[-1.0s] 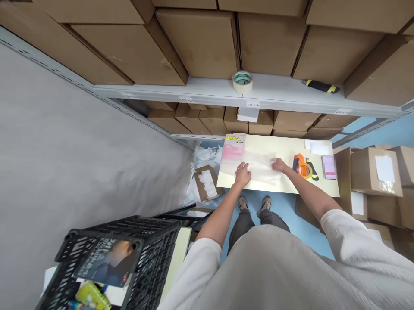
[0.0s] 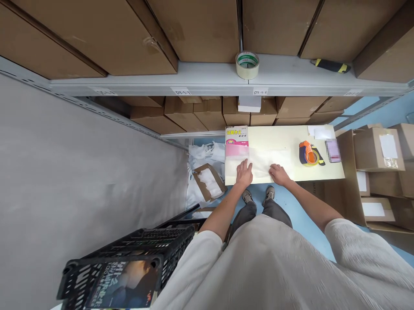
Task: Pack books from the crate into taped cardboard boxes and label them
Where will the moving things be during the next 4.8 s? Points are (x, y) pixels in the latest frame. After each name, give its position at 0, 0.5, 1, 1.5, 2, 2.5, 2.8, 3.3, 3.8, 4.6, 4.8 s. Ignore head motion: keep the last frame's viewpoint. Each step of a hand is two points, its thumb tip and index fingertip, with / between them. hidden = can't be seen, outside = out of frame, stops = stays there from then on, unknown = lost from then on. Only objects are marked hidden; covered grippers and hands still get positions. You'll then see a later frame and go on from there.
translucent white foam wrap sheet: (259, 166) (258, 167) (255, 167) (255, 167) (248, 168) (247, 169) (247, 169) (251, 168) (255, 168) (242, 160) (242, 160)
pink and white book: (237, 143) (237, 143) (237, 143) (237, 143) (235, 141) (235, 141) (234, 141) (235, 134) (253, 135) (259, 158) (259, 158)
left hand: (250, 173)/(252, 164) (247, 177)/(247, 167) (244, 175)/(243, 165) (242, 172)/(239, 160) (241, 170)/(240, 158) (239, 171)/(240, 159) (240, 171)/(240, 159) (241, 172)/(240, 158) (247, 167)/(241, 156) (235, 149)/(237, 147) (236, 150)/(235, 144)
right hand: (271, 173)/(269, 174) (273, 175)/(272, 168) (268, 173)/(268, 166) (266, 167)/(266, 162) (247, 147)/(247, 144) (244, 143)/(245, 143) (241, 144)/(243, 144) (243, 140)/(244, 137) (258, 139)/(260, 140) (265, 162)/(265, 162) (264, 161)/(265, 161)

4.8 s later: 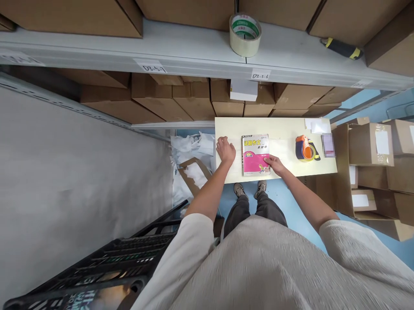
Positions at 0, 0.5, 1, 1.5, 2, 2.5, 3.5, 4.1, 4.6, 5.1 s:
translucent white foam wrap sheet: (236, 156) (269, 154) (277, 157) (277, 154) (262, 155) (262, 152) (262, 156) (268, 152) (253, 153) (252, 153)
pink and white book: (256, 155) (255, 156) (258, 156) (258, 156) (258, 155) (259, 154) (261, 156) (267, 152) (252, 152) (252, 153)
left hand: (230, 145)/(228, 139) (254, 173)/(247, 155) (257, 176)/(252, 155) unknown
right hand: (262, 158)/(262, 158) (270, 160)/(269, 158) (287, 166)/(291, 164) (280, 160)/(281, 160) (257, 169)/(256, 165) (264, 164)/(259, 160) (267, 156)/(271, 156) (270, 146)/(275, 151) (264, 156)/(265, 154) (263, 159)/(264, 154)

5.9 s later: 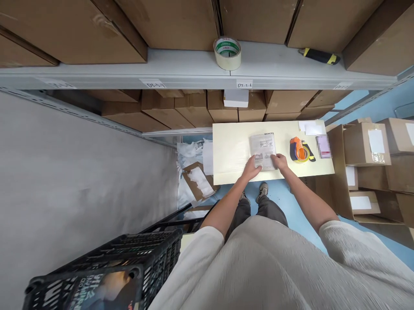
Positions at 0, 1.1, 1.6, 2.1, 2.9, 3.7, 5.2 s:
translucent white foam wrap sheet: (263, 152) (253, 152) (266, 151) (268, 149) (268, 148) (251, 155) (248, 155)
pink and white book: (263, 152) (254, 152) (266, 151) stops
black and yellow utility knife: (309, 152) (309, 152) (309, 152) (309, 151) (319, 138) (254, 150) (239, 173)
left hand: (261, 166)/(257, 155) (248, 162)/(246, 156) (260, 162)/(256, 154) (273, 160)/(270, 150) (274, 163)/(271, 155) (231, 169)/(229, 161) (221, 172)/(222, 161)
right hand: (271, 155)/(272, 157) (262, 158)/(266, 154) (281, 158)/(280, 154) (310, 156)/(309, 151) (320, 145)/(320, 140) (257, 152)/(260, 159) (244, 178)/(245, 179)

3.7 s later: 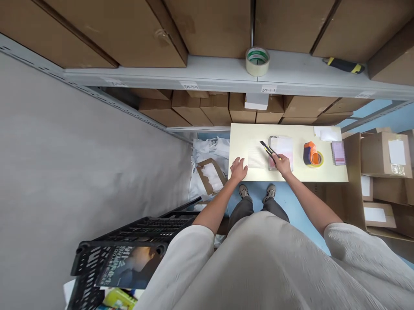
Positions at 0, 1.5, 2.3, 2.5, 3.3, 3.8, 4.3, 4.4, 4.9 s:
translucent white foam wrap sheet: (265, 155) (262, 155) (265, 154) (269, 154) (280, 152) stops
black and yellow utility knife: (270, 151) (254, 171) (261, 160) (270, 159) (325, 154) (324, 157) stops
left hand: (245, 166)/(244, 159) (236, 168)/(237, 159) (243, 168)/(244, 159) (250, 167)/(251, 158) (279, 164)/(281, 157) (283, 164)/(284, 157) (282, 164)/(283, 157) (282, 164)/(283, 157) (271, 163)/(273, 156)
right hand: (272, 152)/(275, 160) (258, 177)/(258, 177) (262, 161)/(265, 169) (270, 162)/(271, 166) (330, 154)/(322, 157) (323, 163)/(325, 160) (326, 162)/(324, 158) (323, 158)/(319, 154) (286, 160)/(287, 154)

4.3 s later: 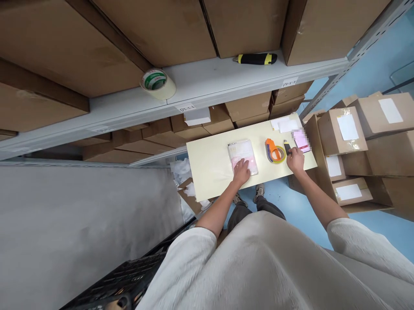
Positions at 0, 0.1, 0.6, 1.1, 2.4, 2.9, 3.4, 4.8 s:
translucent white foam wrap sheet: (242, 157) (242, 157) (241, 159) (238, 159) (215, 168) (201, 165) (197, 159) (202, 161)
pink and white book: (243, 157) (242, 157) (241, 159) (238, 159) (214, 168) (201, 165) (197, 159) (202, 161)
left hand: (247, 170)/(248, 162) (246, 170)/(247, 162) (234, 174)/(236, 164) (236, 177)/(237, 166) (210, 178)/(207, 169) (201, 176)/(196, 167) (197, 171)/(193, 163) (206, 183)/(203, 174)
right hand: (289, 155)/(287, 151) (283, 153)/(279, 150) (250, 165)/(250, 157) (247, 161)/(250, 158) (227, 170)/(229, 168) (211, 167)/(214, 165) (210, 161)/(212, 160) (223, 168)/(221, 166)

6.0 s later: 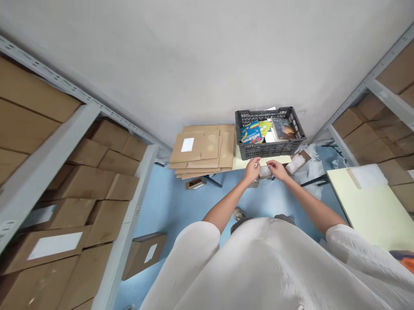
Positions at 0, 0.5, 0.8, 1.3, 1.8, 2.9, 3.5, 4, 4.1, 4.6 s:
plain flattened cardboard box: (212, 154) (212, 154) (212, 154) (213, 155) (212, 156) (203, 139) (211, 135) (238, 133) (247, 135) (296, 155)
left hand: (258, 165)/(262, 158) (221, 164)/(223, 157) (214, 166)/(217, 161) (213, 166)/(218, 160) (212, 169)/(218, 162) (201, 158)/(205, 150) (206, 158)/(209, 150) (215, 156)/(216, 149) (219, 150)/(219, 143) (257, 153)/(256, 142)
right hand: (268, 166)/(265, 164) (229, 165)/(227, 164) (224, 167)/(222, 166) (225, 169)/(226, 164) (224, 166)/(227, 163) (217, 149)/(223, 147) (234, 142)/(244, 140) (267, 147)/(280, 148) (280, 152)/(291, 153) (337, 194)/(342, 190)

